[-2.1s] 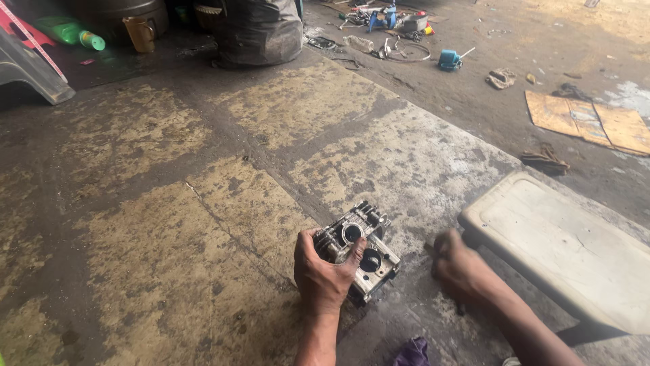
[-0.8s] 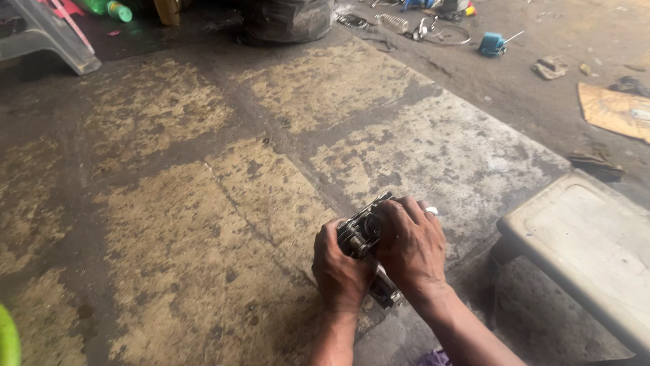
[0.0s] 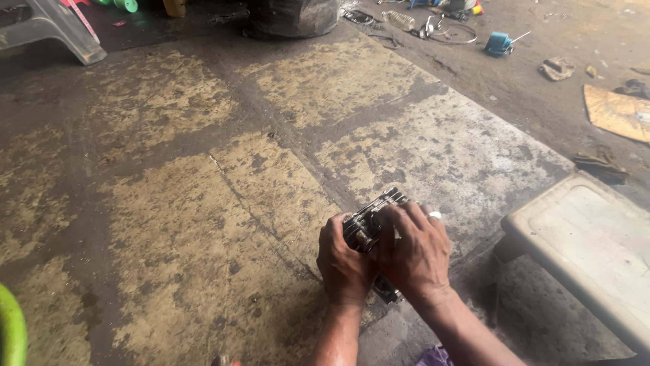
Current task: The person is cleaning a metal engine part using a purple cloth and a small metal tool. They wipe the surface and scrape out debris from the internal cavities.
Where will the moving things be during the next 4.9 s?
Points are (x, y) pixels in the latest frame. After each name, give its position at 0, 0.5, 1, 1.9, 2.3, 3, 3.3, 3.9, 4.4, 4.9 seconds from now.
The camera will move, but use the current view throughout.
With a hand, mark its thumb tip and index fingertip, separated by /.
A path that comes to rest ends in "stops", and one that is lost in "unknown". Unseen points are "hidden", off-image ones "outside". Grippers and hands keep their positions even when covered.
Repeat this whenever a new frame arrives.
left hand: (385, 226)/(349, 217) (380, 224)/(348, 216) (384, 228)/(348, 219) (379, 226)/(347, 218) (380, 226)/(348, 217) (379, 226)/(346, 218) (383, 230)/(347, 224) (371, 228)/(347, 217) (375, 225)/(348, 217) (375, 224)/(346, 218)

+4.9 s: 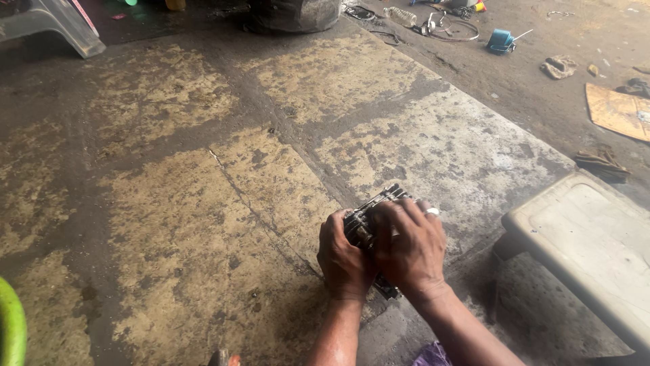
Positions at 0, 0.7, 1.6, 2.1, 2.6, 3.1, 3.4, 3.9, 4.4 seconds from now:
small dark scraping tool: hidden hidden hidden hidden hidden hidden hidden (437, 187) (407, 207)
left hand: (376, 218)/(347, 212) (380, 220)/(347, 213) (382, 229)/(349, 213) (373, 219)/(345, 211) (372, 222)/(346, 213) (375, 217)/(346, 209) (384, 224)/(347, 215) (392, 224)/(350, 215) (394, 226)/(349, 210)
right hand: (377, 218)/(379, 210) (376, 221)/(376, 212) (384, 213)/(383, 203) (373, 221)/(376, 210) (379, 214)/(378, 211) (379, 212)/(382, 210) (385, 206)/(386, 200) (436, 193)/(436, 176) (403, 224)/(403, 205)

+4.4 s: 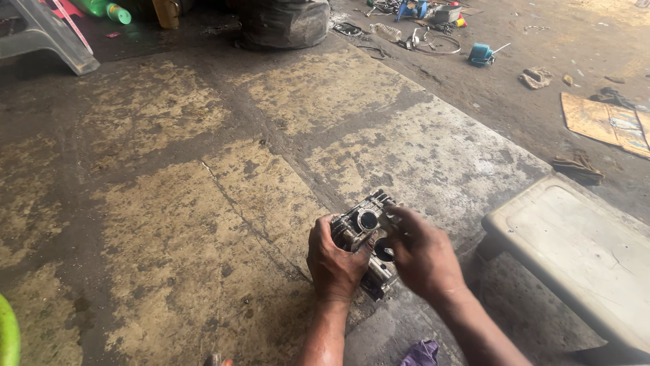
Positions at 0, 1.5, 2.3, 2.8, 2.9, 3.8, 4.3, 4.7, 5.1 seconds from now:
metal engine cylinder head: (373, 244) (377, 258) (375, 256) (374, 257) stops
left hand: (379, 231)/(337, 218) (367, 240)/(357, 215) (358, 238)/(367, 199) (363, 235)/(369, 212) (363, 235)/(371, 205) (364, 238)/(368, 209) (361, 236)/(368, 217) (361, 235)/(368, 217) (363, 236)/(370, 212)
right hand: (388, 229)/(387, 212) (381, 233)/(373, 212) (371, 233)/(366, 211) (370, 241)/(362, 218) (374, 239)/(368, 214) (376, 236)/(370, 214) (377, 243)/(368, 221) (375, 243)/(365, 223) (370, 232)/(365, 217)

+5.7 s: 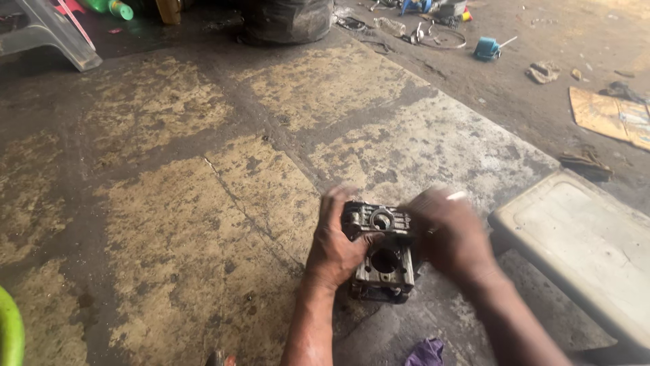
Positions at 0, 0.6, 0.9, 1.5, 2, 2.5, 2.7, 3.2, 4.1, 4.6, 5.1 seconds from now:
metal engine cylinder head: (381, 251) (384, 249) (377, 252) (386, 235) (383, 249) (383, 249) (383, 249) (383, 249) (396, 250) stops
purple cloth: (426, 353) (424, 350) (375, 223) (391, 255) (465, 231) (432, 251) (450, 243) (395, 214) (355, 176) (401, 204) (376, 216)
left hand: (384, 233)/(355, 190) (334, 200)/(331, 179) (350, 200)/(355, 190) (354, 204)/(353, 187) (487, 245)/(469, 197) (395, 203)/(410, 215) (435, 223)/(432, 212) (405, 201)/(395, 171) (349, 162)/(340, 145) (398, 200)/(382, 200) (380, 208)/(375, 192)
right hand: (410, 219)/(401, 213) (399, 350)/(408, 339) (380, 218)/(379, 197) (387, 280)/(377, 255) (477, 239)/(454, 196) (453, 252)/(428, 224) (457, 264)/(447, 254) (448, 224)/(461, 199) (405, 231)/(419, 202) (406, 232)/(421, 206) (400, 233)/(418, 203)

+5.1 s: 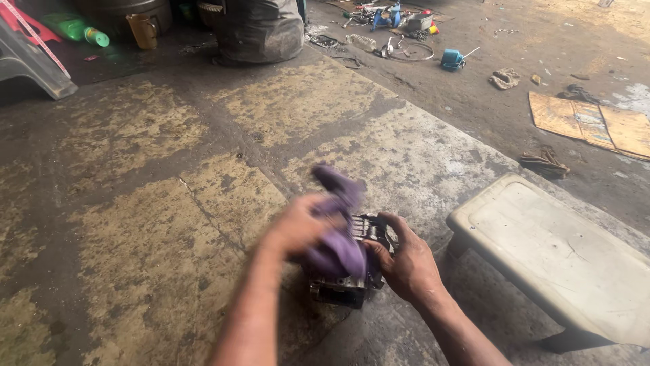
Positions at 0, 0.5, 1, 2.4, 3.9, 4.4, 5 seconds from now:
purple cloth: (336, 229) (341, 230) (285, 237) (277, 244) stops
left hand: (343, 221)/(341, 206) (335, 191)/(324, 195) (309, 240)/(283, 211) (346, 241)/(334, 199) (344, 240)/(339, 193) (342, 238)/(340, 194) (339, 238)/(339, 198)
right hand: (363, 244)/(380, 215) (370, 250)/(383, 220) (388, 225)/(376, 197) (350, 211)/(337, 206) (351, 209)/(342, 206) (352, 209)/(341, 209) (354, 210)/(337, 210)

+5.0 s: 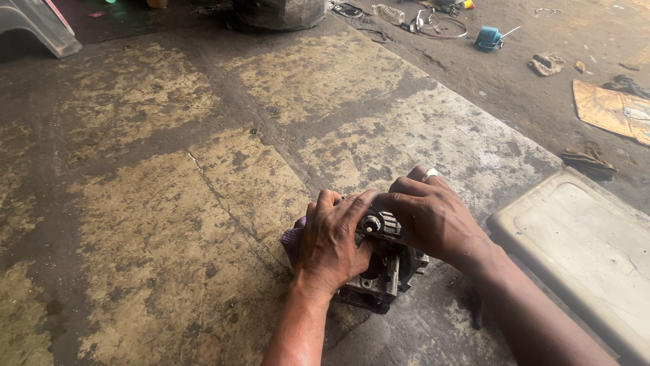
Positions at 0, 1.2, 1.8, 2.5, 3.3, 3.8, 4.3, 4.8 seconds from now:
left hand: (368, 237)/(375, 191) (370, 237)/(386, 199) (365, 237)/(384, 202) (397, 245)/(381, 203) (394, 239)/(384, 205) (387, 231)/(385, 205) (386, 230)/(380, 206) (388, 235)/(380, 208)
right hand: (391, 207)/(371, 206) (399, 225)/(383, 211) (399, 227)/(389, 214) (404, 238)/(396, 220) (401, 237)/(397, 231) (400, 231)/(401, 228) (398, 235)/(403, 229) (397, 237)/(399, 233)

